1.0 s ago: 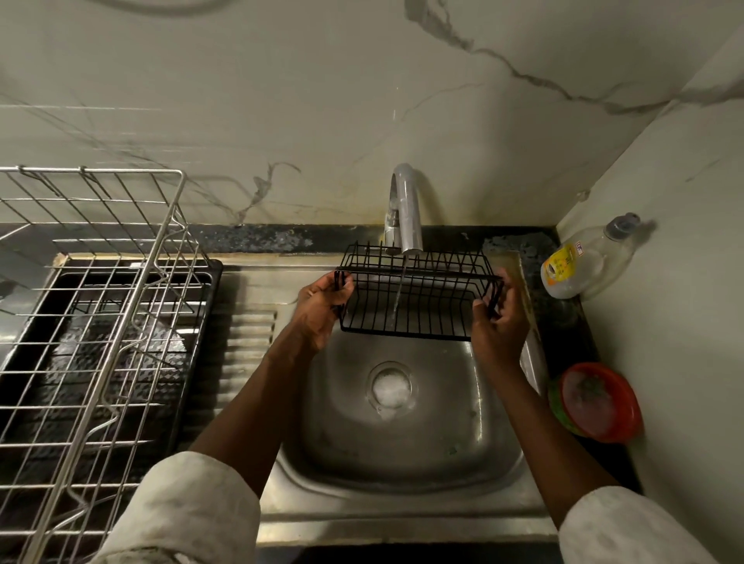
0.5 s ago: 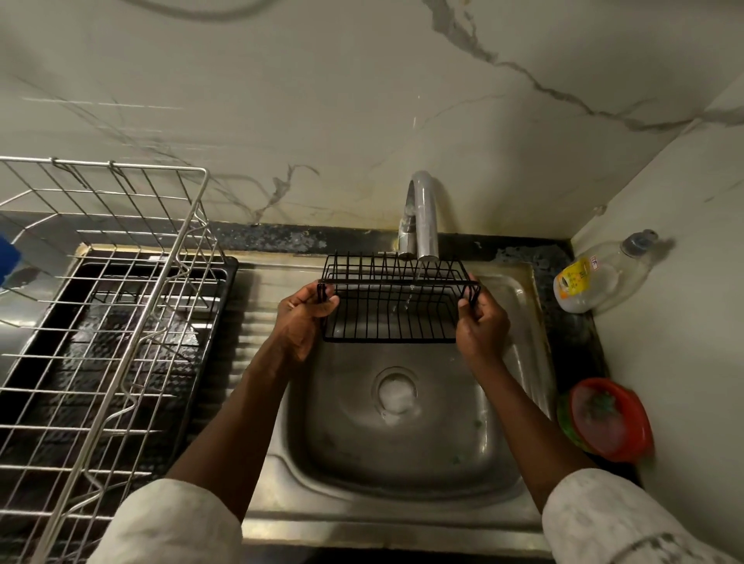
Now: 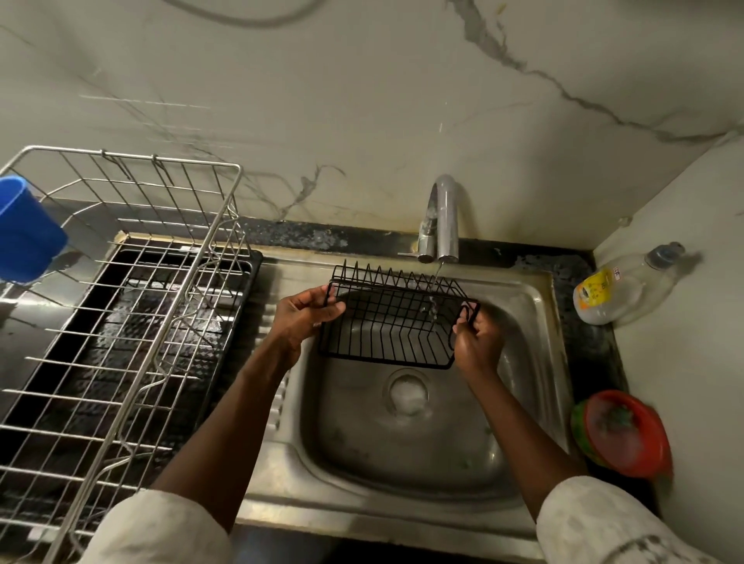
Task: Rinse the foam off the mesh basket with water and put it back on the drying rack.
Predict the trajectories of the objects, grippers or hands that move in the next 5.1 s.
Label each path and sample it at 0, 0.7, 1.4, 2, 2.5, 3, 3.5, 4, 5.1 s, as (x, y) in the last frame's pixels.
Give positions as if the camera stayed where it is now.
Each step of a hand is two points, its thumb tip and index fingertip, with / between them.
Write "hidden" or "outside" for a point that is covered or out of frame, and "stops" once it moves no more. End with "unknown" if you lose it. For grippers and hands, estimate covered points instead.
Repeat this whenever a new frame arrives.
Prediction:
black wire mesh basket: (398, 316) (388, 326) (374, 314) (381, 318) (376, 325) (387, 328) (393, 406) (403, 399) (429, 341)
left hand: (341, 310)/(336, 293) (333, 274)/(322, 302) (335, 247)/(301, 283) (316, 291)/(309, 309) (316, 296)/(306, 318) (325, 315)/(320, 326) (383, 368)/(389, 375) (381, 346)/(367, 327) (372, 312)/(372, 322)
right hand: (461, 319)/(455, 317) (450, 312)/(455, 301) (418, 301)/(437, 295) (432, 281)/(434, 262) (417, 266)/(406, 250) (467, 281)/(464, 305) (450, 300)/(435, 330) (416, 347)/(419, 368) (494, 348)/(483, 353)

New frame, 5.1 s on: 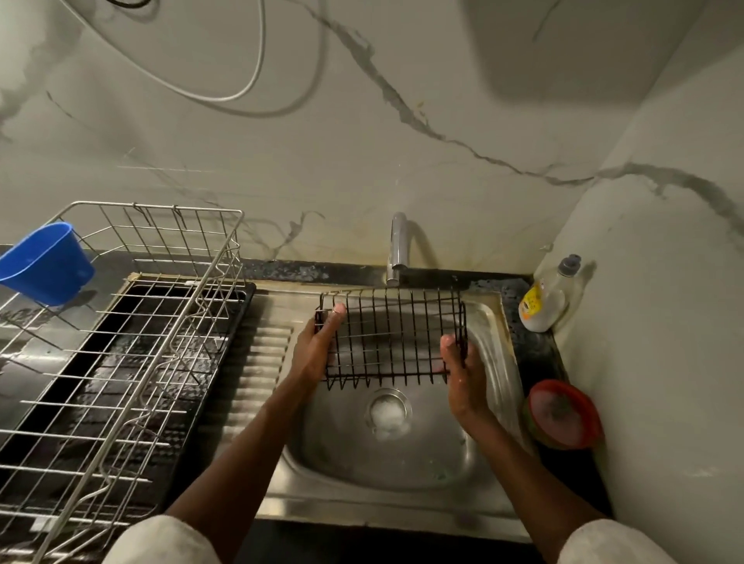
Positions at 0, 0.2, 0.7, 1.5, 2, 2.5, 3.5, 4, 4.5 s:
black wire mesh basket: (392, 338) (393, 391) (396, 346) (381, 391) (365, 364) (308, 330) (42, 318) (51, 332) (92, 351)
left hand: (344, 311)/(346, 327) (355, 348)/(344, 370) (354, 329)/(351, 338) (334, 337)/(338, 356) (313, 343)/(316, 363) (250, 362)/(251, 366) outside outside (16, 377)/(32, 390)
right hand: (443, 339)/(440, 352) (438, 359)/(436, 400) (448, 349)/(453, 363) (447, 359)/(440, 396) (429, 351)/(416, 360) (382, 290)/(374, 293) (138, 224)/(146, 227) (94, 245)/(102, 261) (128, 281)/(141, 296)

